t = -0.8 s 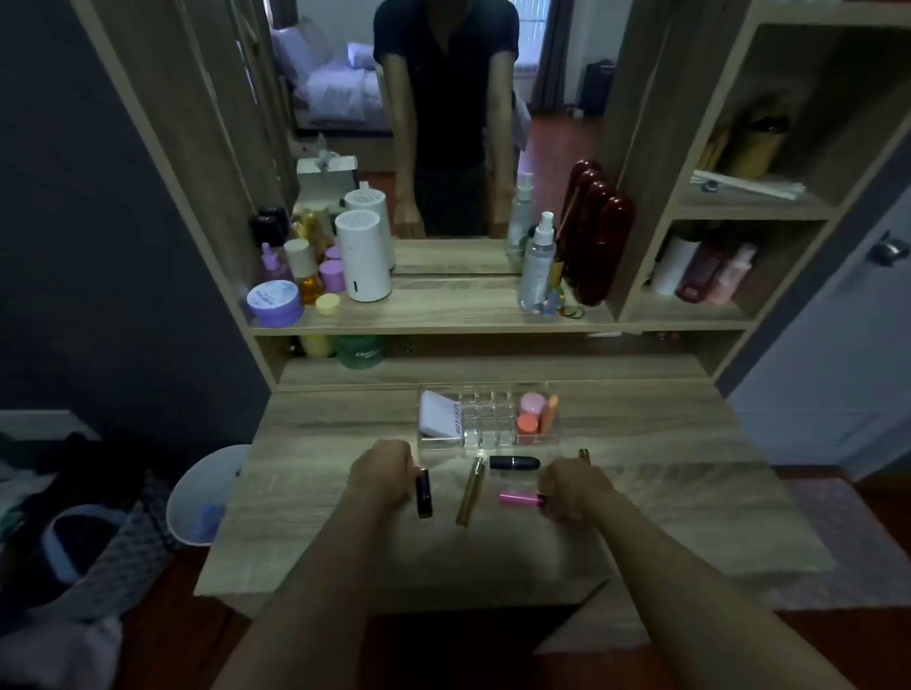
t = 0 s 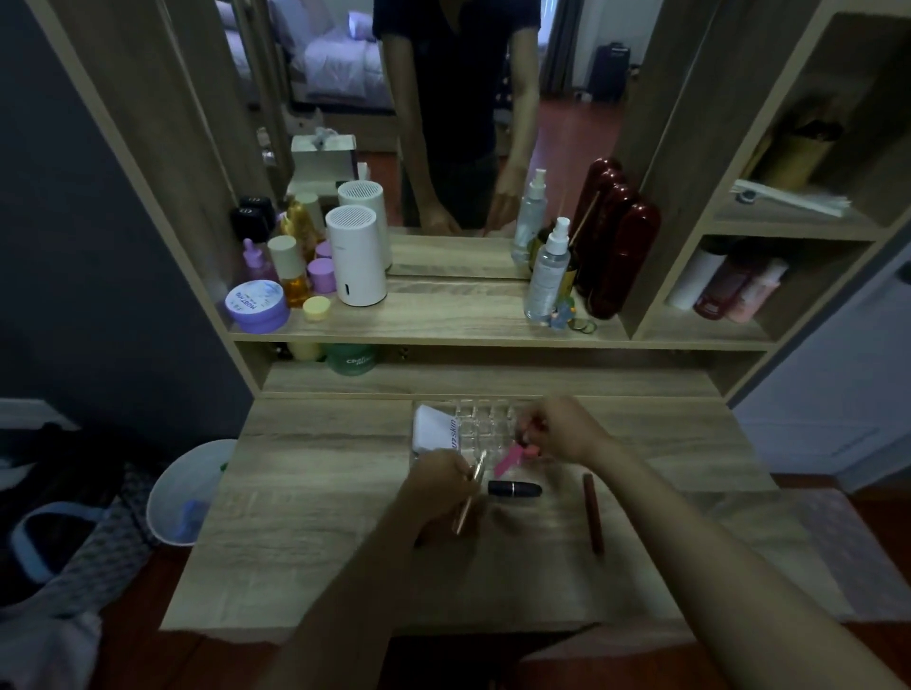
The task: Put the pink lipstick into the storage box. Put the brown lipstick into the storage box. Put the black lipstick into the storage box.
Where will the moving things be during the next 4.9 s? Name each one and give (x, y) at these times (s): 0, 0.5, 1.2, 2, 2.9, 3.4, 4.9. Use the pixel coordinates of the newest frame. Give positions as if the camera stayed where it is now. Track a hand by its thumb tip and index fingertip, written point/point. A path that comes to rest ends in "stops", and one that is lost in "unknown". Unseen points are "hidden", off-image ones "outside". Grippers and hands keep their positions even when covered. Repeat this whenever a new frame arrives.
pink lipstick: (512, 455) (492, 392) (487, 415) (485, 407) stops
gold lipstick with shiny cap: (470, 492) (464, 377) (468, 404) stops
slim brown lipstick: (592, 514) (592, 514) (592, 514) (592, 514) (549, 357) (508, 392) (508, 397)
square black lipstick: (417, 520) (417, 520) (417, 520) (417, 520) (428, 517) (448, 439) (469, 422)
left hand: (474, 485)/(466, 483) (466, 382)/(463, 372) (466, 405)/(464, 396) (422, 414)/(418, 432) (436, 494)/(432, 489) (442, 430)/(439, 422) (466, 421)/(466, 412)
right hand: (531, 431)/(525, 434) (506, 370)/(493, 369) (493, 402)/(484, 399) (604, 425)/(610, 432) (542, 353)/(545, 333) (512, 389)/(511, 378) (523, 485)/(515, 469)

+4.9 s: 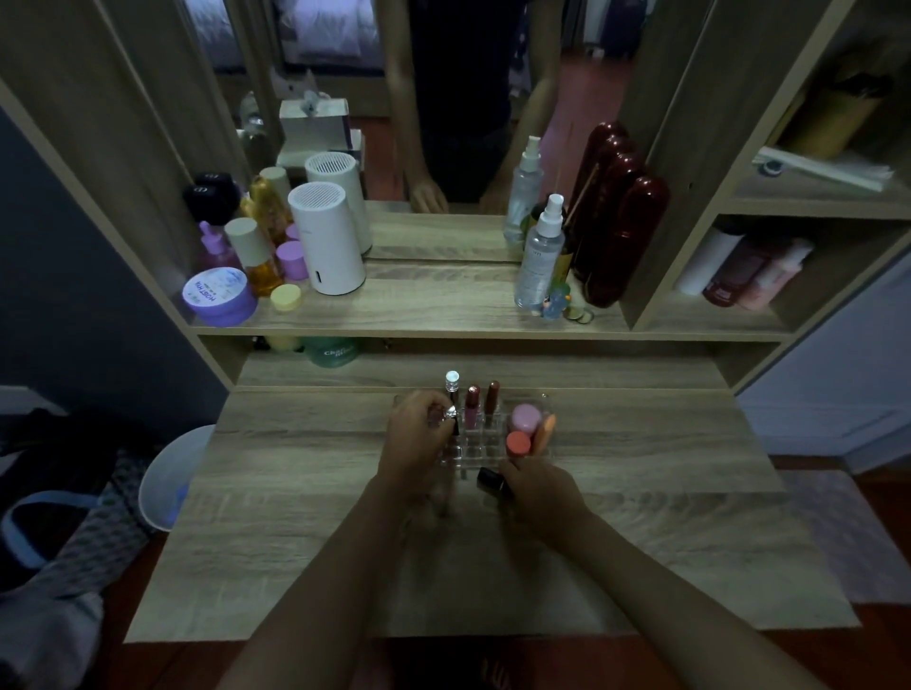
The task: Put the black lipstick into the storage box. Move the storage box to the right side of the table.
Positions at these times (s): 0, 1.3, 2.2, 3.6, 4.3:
rounded black lipstick: (497, 484) (470, 428) (474, 421) stops
left hand: (450, 420)/(450, 410) (452, 422)/(453, 409) (485, 387)/(481, 377) (423, 372)/(419, 343) (391, 452)/(393, 444)
right hand: (511, 487)/(503, 469) (482, 416)/(463, 409) (502, 383)/(498, 387) (539, 361)/(542, 368) (557, 450)/(554, 468)

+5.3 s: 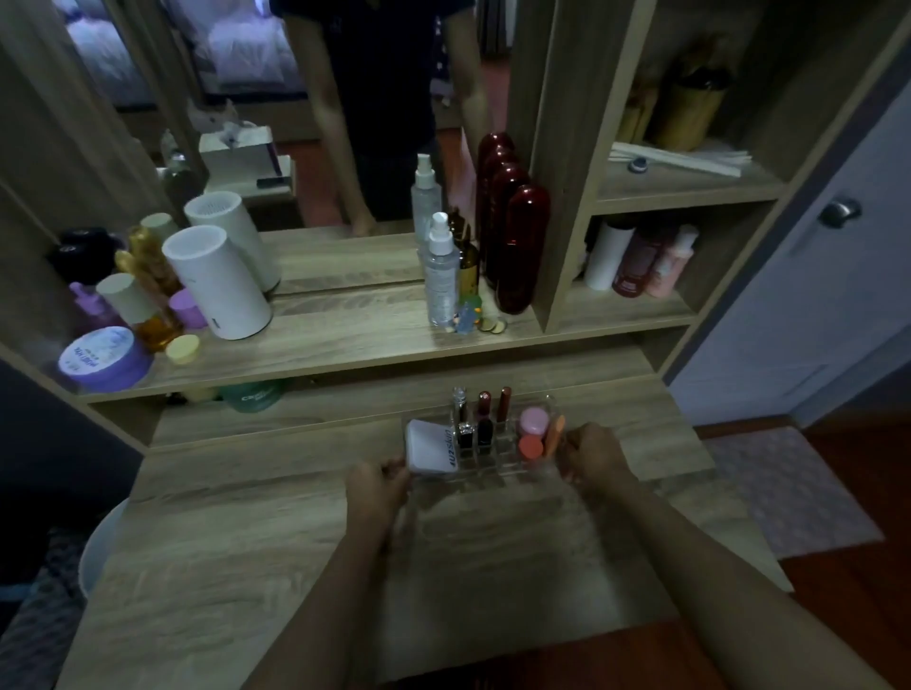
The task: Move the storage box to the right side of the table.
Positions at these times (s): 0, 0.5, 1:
pink lipstick: (484, 405) (558, 398) (584, 393)
gold lipstick with shiny cap: (460, 407) (538, 399) (563, 394)
slim brown lipstick: (504, 407) (580, 396) (605, 392)
square black lipstick: (465, 437) (546, 426) (571, 419)
rounded black lipstick: (485, 431) (563, 422) (590, 416)
clear makeup storage box: (484, 441) (562, 429) (587, 424)
left hand: (412, 470)/(411, 467) (493, 459)/(492, 458) (519, 456)/(517, 451)
right hand: (567, 453)/(563, 465) (639, 431)/(639, 441) (668, 425)/(666, 436)

